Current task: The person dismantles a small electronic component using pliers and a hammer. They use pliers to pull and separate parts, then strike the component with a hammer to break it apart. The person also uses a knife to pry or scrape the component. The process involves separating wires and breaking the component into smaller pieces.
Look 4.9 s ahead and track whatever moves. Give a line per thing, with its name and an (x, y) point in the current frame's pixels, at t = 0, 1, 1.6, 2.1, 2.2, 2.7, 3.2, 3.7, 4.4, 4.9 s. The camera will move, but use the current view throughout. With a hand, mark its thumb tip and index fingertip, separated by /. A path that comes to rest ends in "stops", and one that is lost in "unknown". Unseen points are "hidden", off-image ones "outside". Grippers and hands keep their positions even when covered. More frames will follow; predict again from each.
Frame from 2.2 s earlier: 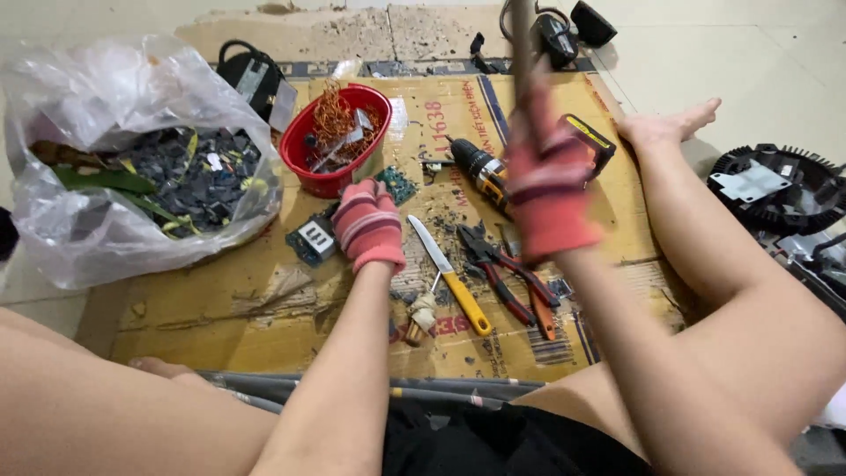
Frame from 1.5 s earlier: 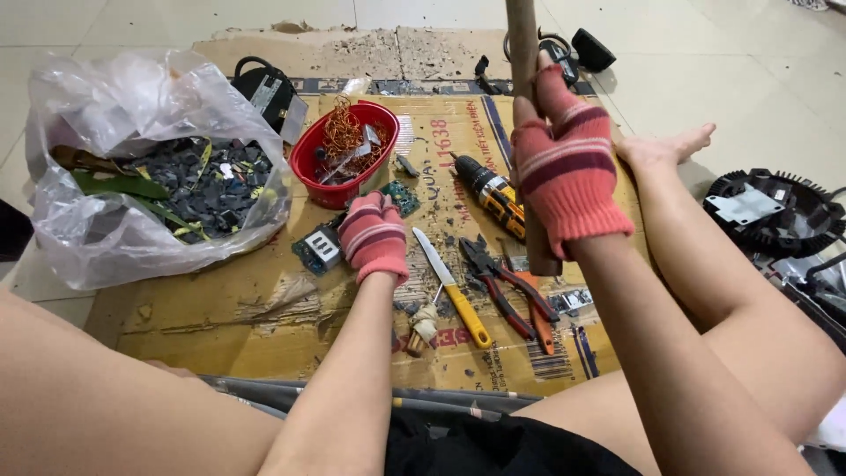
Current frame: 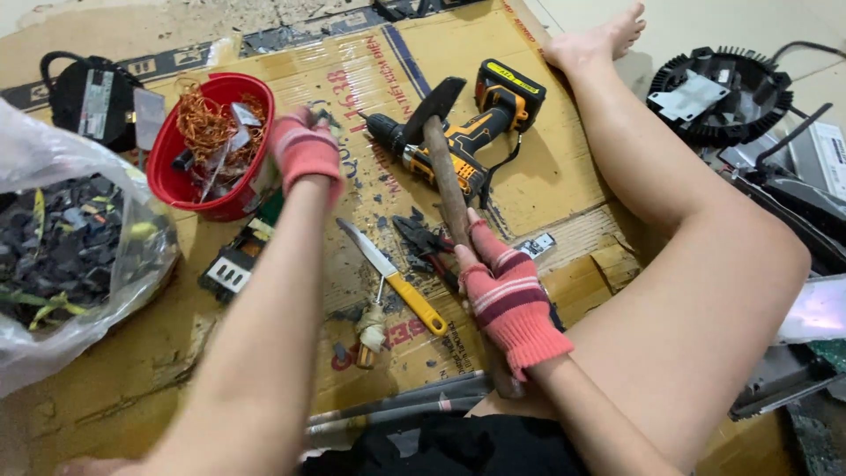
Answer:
wooden-handled hammer: (452, 205) (396, 199) (368, 170) (432, 184) (435, 182) (435, 210) (460, 226) (452, 223) (445, 211) (401, 201)
small yellow-taped transformer: (325, 123) (341, 202) (326, 202) hidden hidden hidden hidden hidden (331, 193) (331, 193)
small gray block: hidden hidden hidden hidden hidden (394, 309) (367, 260) (340, 210) hidden hidden
left hand: (329, 130)/(323, 125) (336, 193)/(337, 192) (319, 198)/(313, 186) (235, 161)/(218, 156) (273, 173)/(261, 167) (308, 198)/(303, 190) (395, 244)/(383, 224) (362, 215)/(350, 184) (326, 210)/(309, 185) (322, 210)/(305, 200)
right hand: (459, 247)/(466, 219) (413, 254)/(412, 212) (389, 219)/(369, 172) (490, 231)/(466, 207) (486, 229)/(463, 202) (455, 257)/(454, 213) (456, 256)/(474, 224) (458, 256)/(468, 222) (452, 257)/(462, 217) (427, 251)/(414, 215)

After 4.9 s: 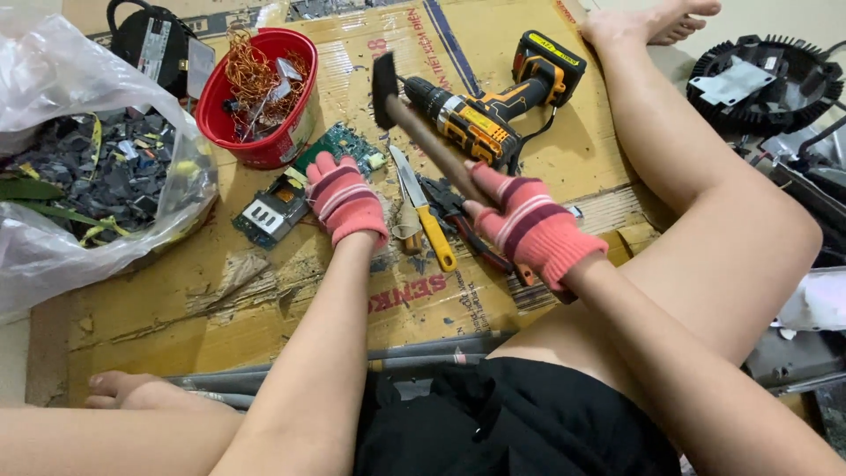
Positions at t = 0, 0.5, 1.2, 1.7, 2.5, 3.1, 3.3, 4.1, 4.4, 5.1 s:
wooden-handled hammer: (443, 159) (431, 177) (396, 163) (380, 180) (452, 155) (438, 209) (371, 181) stops
small yellow-taped transformer: (375, 160) (375, 160) (375, 160) hidden hidden hidden (444, 182) (447, 194) (455, 186) (484, 180)
small gray block: hidden hidden hidden hidden (363, 154) (394, 150) (422, 184) hidden hidden (471, 172)
left hand: (361, 180)/(345, 169) (333, 152)/(345, 161) (321, 125)/(309, 118) (304, 125)/(306, 127) (349, 165)/(338, 159) (385, 163)/(380, 154) (412, 167)/(415, 152) (441, 170)/(440, 166) (460, 172)/(460, 163) (475, 161)/(462, 144)
right hand: (465, 205)/(454, 174) (456, 220)/(455, 194) (438, 200)/(430, 161) (456, 220)/(444, 187) (477, 209)/(470, 167) (459, 178)/(458, 167) (469, 154)/(452, 181) (449, 177)/(454, 192) (458, 175)/(472, 178) (486, 177)/(501, 190)

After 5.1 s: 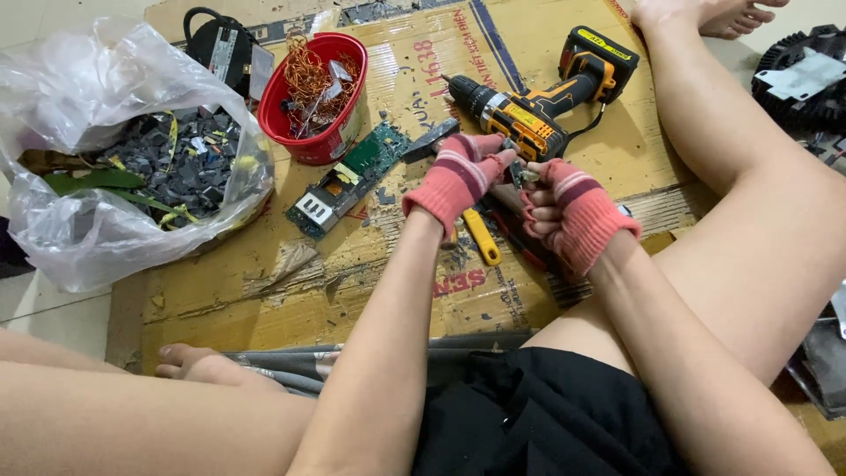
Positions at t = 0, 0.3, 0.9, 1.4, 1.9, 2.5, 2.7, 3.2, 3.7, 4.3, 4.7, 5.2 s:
small yellow-taped transformer: (526, 173) (556, 173) (480, 104) (442, 149) (444, 160) (458, 178) (464, 185) (458, 177) (457, 184) (456, 185) (455, 186) hidden
small gray block: (513, 164) (483, 144) (448, 175) stops
left hand: (518, 155)/(505, 139) (494, 137)/(491, 121) (462, 84)/(452, 78) (437, 153)/(431, 150) (447, 170)/(446, 165) (454, 178)/(457, 168) (461, 184)/(464, 172) (453, 178)/(461, 176) (448, 172)/(457, 173) (453, 176)/(461, 180) (448, 176)/(456, 177) (408, 164)/(414, 167)
right hand: (528, 170)/(543, 183) (558, 165)/(557, 175) (486, 101)/(481, 121) (449, 155)/(454, 184) (465, 163)/(462, 145) (470, 156)/(460, 166) (476, 159)/(467, 166) (477, 156)/(462, 167) (473, 152)/(458, 168) (457, 161)/(452, 176) (463, 167)/(457, 173) (479, 157)/(466, 178)

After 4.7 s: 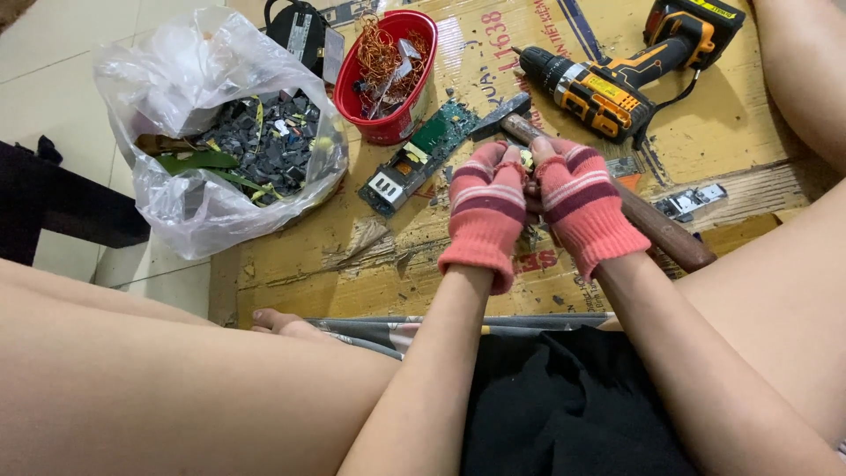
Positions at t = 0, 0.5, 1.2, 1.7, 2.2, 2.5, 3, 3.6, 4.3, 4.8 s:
left hand: (518, 150)/(526, 152) (476, 139)/(482, 143) (481, 146)/(485, 149) (463, 148)/(464, 152) (402, 131)/(407, 135) (290, 121)/(288, 130) (344, 150)/(312, 122) (575, 170)/(538, 160) (511, 165)/(515, 157) (538, 154)/(537, 134)
right hand: (534, 140)/(527, 147) (552, 128)/(536, 152) (522, 149)/(511, 172) (546, 162)/(531, 178) (588, 151)/(567, 162) (588, 130)/(566, 162) (577, 127)/(554, 163) (575, 143)/(566, 127) (537, 122)/(515, 131) (555, 120)/(546, 122)

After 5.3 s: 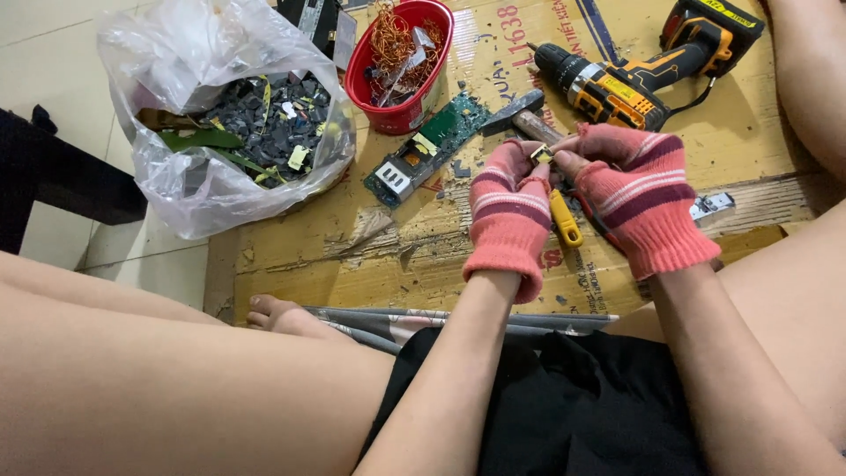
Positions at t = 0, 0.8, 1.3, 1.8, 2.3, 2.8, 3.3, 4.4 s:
left hand: (544, 168)/(549, 146) (534, 158)/(550, 120) (546, 149)/(546, 138) (540, 146)/(545, 134) (547, 154)/(540, 130) (553, 163)/(544, 132) (551, 157)/(555, 130) (537, 152)/(541, 129)
right hand: (562, 159)/(555, 150) (559, 151)/(560, 143) (564, 147)/(561, 152) (596, 131)/(590, 136) (583, 150)/(565, 140) (562, 141)/(568, 171) (569, 141)/(568, 157) (574, 133)/(568, 135)

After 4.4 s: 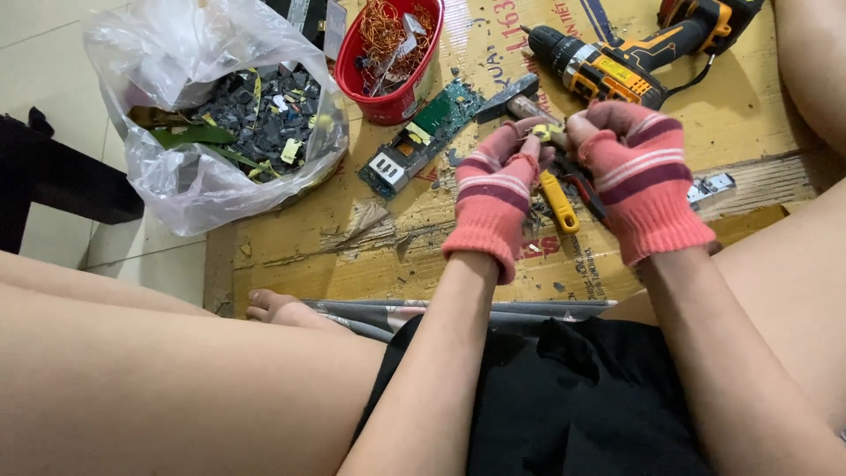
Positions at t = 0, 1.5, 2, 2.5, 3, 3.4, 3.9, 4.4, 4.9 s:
small yellow-taped transformer: (545, 132) (518, 140) (519, 141) (510, 144) (530, 146) (545, 147) (539, 133) (537, 135) (542, 139)
left hand: (535, 140)/(538, 117) (514, 146)/(525, 133) (519, 145)/(528, 128) (532, 127)/(524, 127) (545, 149)/(542, 141) (549, 152)/(549, 122) (518, 132)/(520, 129) (529, 127)/(526, 118) (538, 130)/(532, 119)
right hand: (571, 119)/(566, 122) (520, 141)/(532, 138) (529, 136)/(533, 142) (534, 146)/(533, 155) (595, 129)/(583, 126) (590, 117)/(587, 130) (552, 136)/(557, 129) (552, 139)/(564, 148) (553, 138)/(561, 135)

